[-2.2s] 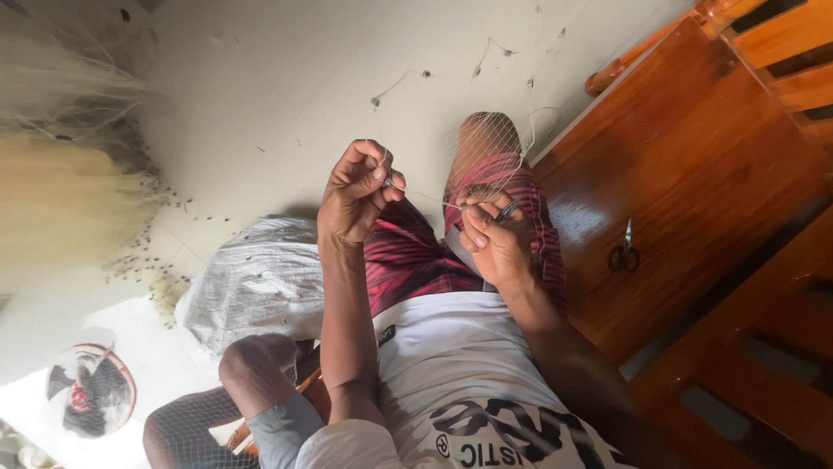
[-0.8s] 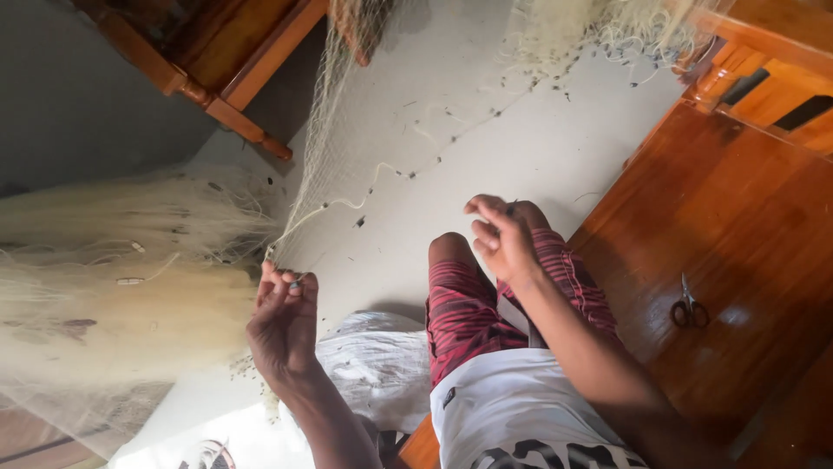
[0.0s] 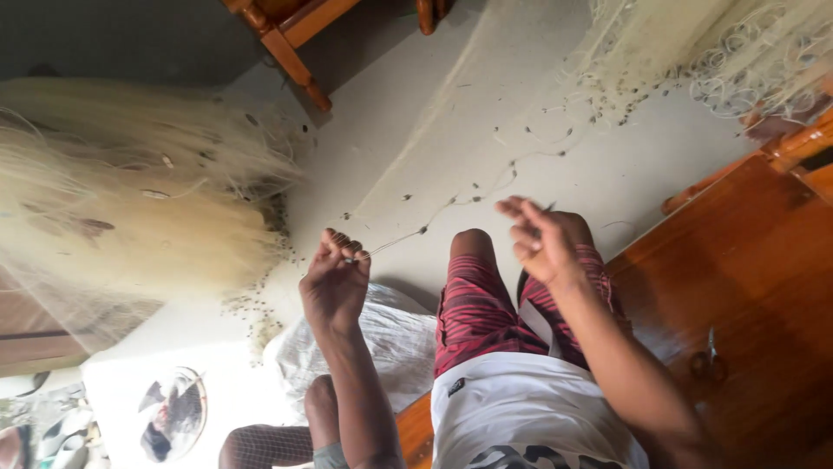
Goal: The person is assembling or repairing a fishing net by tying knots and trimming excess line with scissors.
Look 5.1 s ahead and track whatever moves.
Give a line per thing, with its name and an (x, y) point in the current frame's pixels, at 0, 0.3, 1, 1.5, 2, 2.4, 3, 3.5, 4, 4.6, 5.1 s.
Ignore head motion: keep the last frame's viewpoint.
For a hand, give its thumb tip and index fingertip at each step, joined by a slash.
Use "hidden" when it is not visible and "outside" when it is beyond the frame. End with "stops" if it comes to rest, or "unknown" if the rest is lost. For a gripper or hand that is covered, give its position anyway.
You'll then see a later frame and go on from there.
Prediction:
fishing net with weighted line: (391, 215) (438, 217) (561, 265) (480, 262) (468, 253) (455, 242) (458, 235) (471, 234) (504, 225) (541, 238) (527, 228)
small dark netting needle: (545, 210) (531, 211) (658, 322) (590, 292) (575, 286) (561, 283) (567, 273) (554, 287) (567, 293) (566, 273) (555, 262)
left hand: (338, 255)/(327, 231) (389, 251)/(387, 226) (498, 222)/(508, 208) (400, 238)/(393, 228) (393, 232)/(387, 214) (389, 235)/(373, 215) (390, 229)/(374, 212) (408, 215)/(397, 205) (448, 206)/(449, 187) (501, 229)/(527, 241) (499, 225)/(500, 207)
right hand: (531, 197)/(514, 195) (523, 210)/(499, 188) (638, 312)/(634, 303) (576, 284)/(568, 278) (564, 277)/(553, 269) (554, 263)/(536, 252) (555, 256)/(539, 242) (538, 273)/(524, 259) (547, 277)/(534, 264) (547, 251)/(536, 238) (536, 240)/(526, 228)

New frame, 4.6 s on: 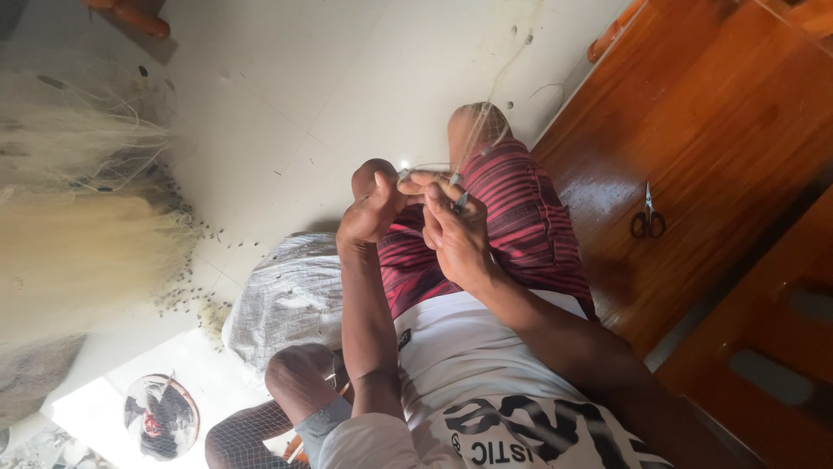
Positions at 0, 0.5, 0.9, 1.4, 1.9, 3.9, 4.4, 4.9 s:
fishing net with weighted line: (427, 167) (397, 171) (345, 198) (296, 235) (327, 212) (174, 130) (236, 90) (296, 140)
small dark netting needle: (461, 203) (442, 200) (400, 228) (404, 188) (461, 115) (504, 228) (571, 224) (623, 192)
left hand: (381, 170)/(420, 169) (365, 180)/(361, 155) (304, 216)/(291, 207) (244, 281)/(243, 283) (249, 283)/(238, 285) unknown
right hand: (430, 187)/(416, 175) (409, 185)/(397, 171) (357, 214)/(339, 200) (376, 179)/(357, 165) (444, 86)/(423, 85) (470, 230)/(455, 222) (533, 220)/(533, 209) (584, 187)/(589, 172)

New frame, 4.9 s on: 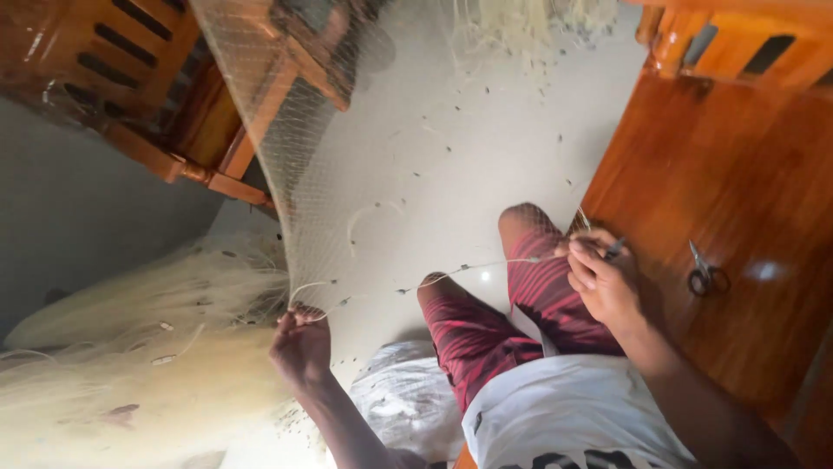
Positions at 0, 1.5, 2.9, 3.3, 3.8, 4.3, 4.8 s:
fishing net with weighted line: (351, 248) (501, 239) (405, 274) (424, 265) (402, 273) (405, 270) (398, 278)
black-handled scissors: (704, 272) (704, 272) (704, 272) (704, 272) (724, 262) (645, 234) (437, 352)
small dark netting needle: (613, 250) (646, 222) (645, 263) stops
left hand: (291, 316)/(282, 314) (400, 298)/(412, 284) (389, 298)/(382, 297) (393, 286)/(392, 285) (396, 293)/(386, 290) (399, 287)/(386, 290) (395, 292)/(380, 296)
right hand: (578, 252)/(579, 238) (645, 201)/(643, 195) (661, 266)/(663, 254) (782, 263)/(775, 256) (727, 273)/(733, 268) (664, 261)/(650, 242) (447, 360)/(427, 348)

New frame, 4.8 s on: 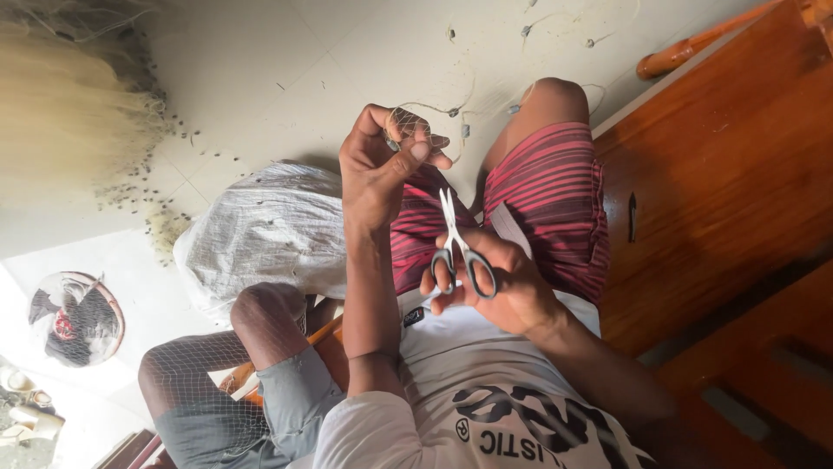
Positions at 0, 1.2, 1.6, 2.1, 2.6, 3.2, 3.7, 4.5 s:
fishing net with weighted line: (440, 124) (461, 124) (463, 125) (463, 127) (471, 131) (472, 134) (465, 136) (448, 139)
black-handled scissors: (457, 250) (458, 234) (461, 237) (459, 238) (456, 237) (456, 238) (458, 238) (450, 213)
left hand: (426, 144)/(397, 138) (442, 167)/(415, 159) (442, 165)/(415, 158) (443, 173)/(416, 165) (446, 175)/(414, 170) (451, 179)/(421, 178) (437, 179)/(411, 168) (422, 173)/(406, 160)
right hand: (481, 273)/(438, 237) (480, 250)/(435, 221) (482, 254)/(438, 227) (480, 252)/(435, 227) (475, 252)/(432, 227) (472, 249)/(434, 219) (469, 257)/(441, 223) (442, 226)/(454, 191)

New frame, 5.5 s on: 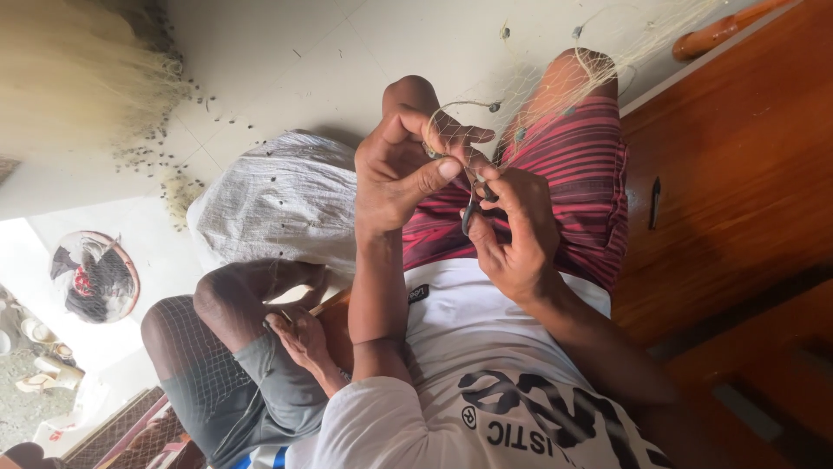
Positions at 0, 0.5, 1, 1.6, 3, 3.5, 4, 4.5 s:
fishing net with weighted line: (492, 124) (494, 127) (498, 128) (470, 113) (492, 103) (483, 129) (457, 133) (474, 150)
black-handled scissors: (474, 198) (476, 195) (481, 198) (727, 181) hidden (711, 227) stops
small dark netting needle: (655, 202) (655, 202) (655, 202) (655, 202) (710, 204) (639, 210) (461, 226) (233, 278)
left hand: (464, 167)/(446, 147) (464, 169)/(445, 145) (464, 170)/(446, 148) (437, 138)/(426, 129) (462, 127)/(453, 116) (450, 165)/(445, 144) (432, 164)/(430, 144) (428, 177)/(438, 162)
right hand: (458, 202)/(481, 173) (463, 202)/(485, 171) (464, 202)/(486, 171) (696, 197)/(719, 186) (717, 199)/(726, 200) (418, 225)/(415, 210) (461, 227)/(461, 209) (259, 283)/(211, 280)

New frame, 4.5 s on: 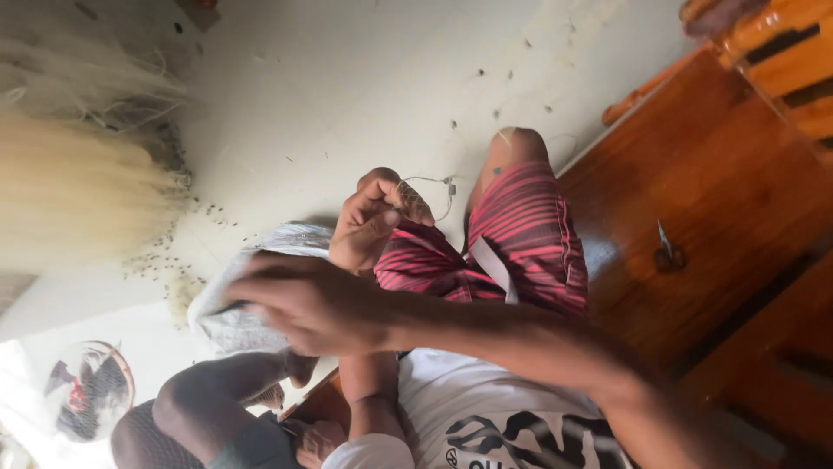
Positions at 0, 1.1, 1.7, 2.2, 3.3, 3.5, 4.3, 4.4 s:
fishing net with weighted line: (429, 195) (420, 182) (415, 180) (414, 180) (423, 183) (417, 186) (403, 180) (403, 181)
small dark netting needle: (234, 305) (375, 223) (378, 229) (388, 231) (380, 214) (366, 218) (374, 205) (373, 205)
left hand: (395, 220)/(403, 208) (416, 223)/(398, 196) (410, 214)/(394, 194) (394, 202)/(379, 190) (410, 210)/(397, 192) (410, 212)/(398, 193) (404, 211)/(381, 189) (406, 211)/(382, 188)
right hand: (258, 302)/(219, 300) (432, 233)/(428, 221) (431, 240)/(427, 233) (436, 246)/(431, 236) (436, 215)/(432, 198) (426, 214)/(423, 214) (399, 201)/(398, 204) (397, 202)/(396, 204)

